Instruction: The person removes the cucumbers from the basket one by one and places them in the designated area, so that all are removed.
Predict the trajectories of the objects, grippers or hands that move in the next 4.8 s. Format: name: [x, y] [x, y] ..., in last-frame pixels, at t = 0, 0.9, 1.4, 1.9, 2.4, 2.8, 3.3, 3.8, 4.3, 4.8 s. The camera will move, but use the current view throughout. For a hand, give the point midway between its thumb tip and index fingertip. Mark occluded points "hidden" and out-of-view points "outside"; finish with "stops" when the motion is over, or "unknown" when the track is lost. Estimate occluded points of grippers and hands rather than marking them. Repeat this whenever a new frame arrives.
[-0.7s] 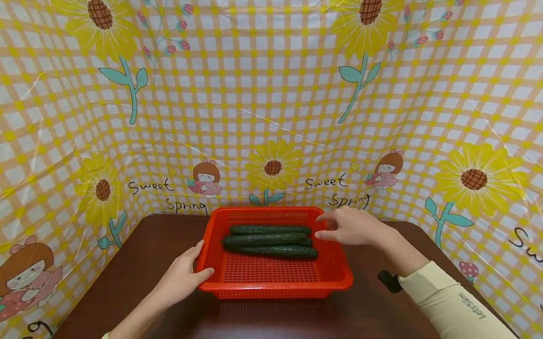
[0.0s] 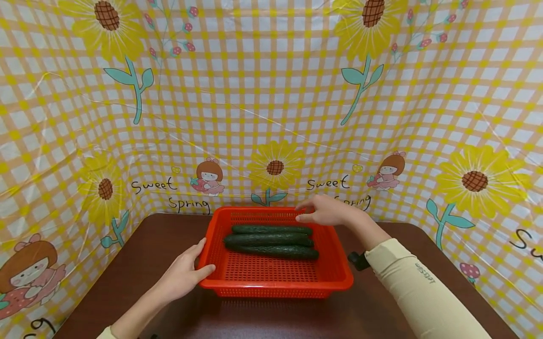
right hand: [310, 213] [300, 213] [295, 220] [297, 224] [298, 227] stops

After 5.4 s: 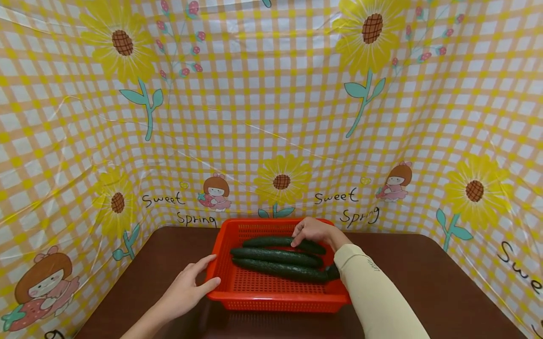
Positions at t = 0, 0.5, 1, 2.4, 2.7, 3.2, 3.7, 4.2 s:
dark green cucumber: [284, 241] [287, 236] [292, 228] [322, 215] [333, 215] [356, 215] [372, 218] [386, 225]
right hand: [308, 243] [310, 236] [314, 228] [348, 218] [357, 219] [374, 219] [388, 222] [400, 227]

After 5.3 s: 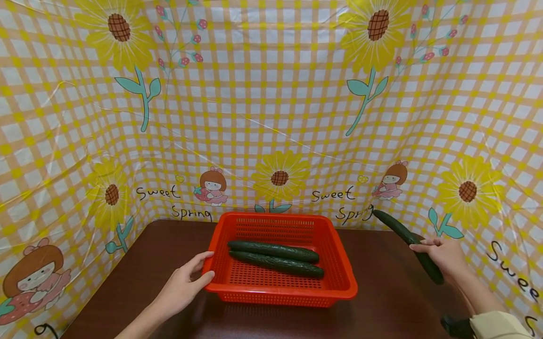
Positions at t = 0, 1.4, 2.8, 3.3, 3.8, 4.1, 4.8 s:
dark green cucumber: [412, 241] hidden hidden hidden [416, 270] stops

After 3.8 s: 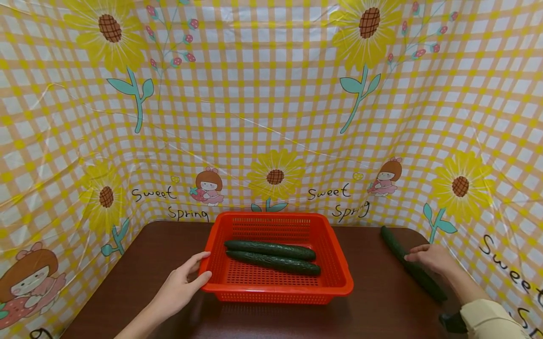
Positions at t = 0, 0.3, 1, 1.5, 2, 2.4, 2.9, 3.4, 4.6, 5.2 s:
right hand: [419, 252] [411, 245] [384, 233] [363, 223] [341, 215] [324, 215] [306, 220] [298, 229] [292, 246] [291, 246]

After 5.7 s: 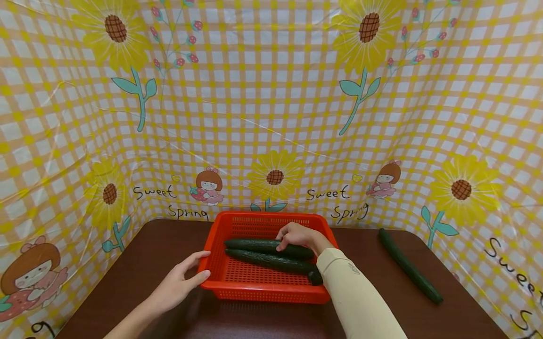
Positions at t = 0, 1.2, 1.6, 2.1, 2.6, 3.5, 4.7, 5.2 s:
dark green cucumber: [269, 247] [279, 226] [288, 218] [301, 212] [318, 209] [344, 211] [376, 229] [384, 241]
left hand: [227, 260] [230, 270] stops
right hand: [291, 244] [302, 226] [308, 220] [320, 216] [334, 213] [359, 216] [391, 230] [400, 243]

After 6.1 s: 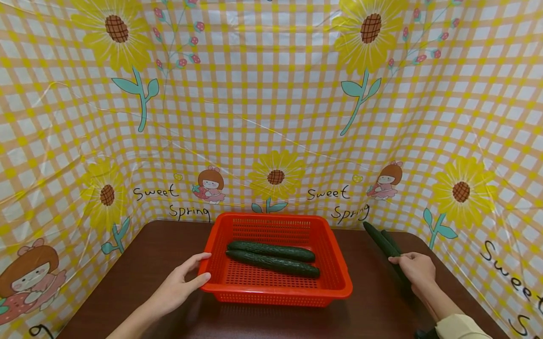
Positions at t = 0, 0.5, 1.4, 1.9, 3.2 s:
right hand: [405, 258] [406, 261] [411, 261] [409, 256] [350, 223]

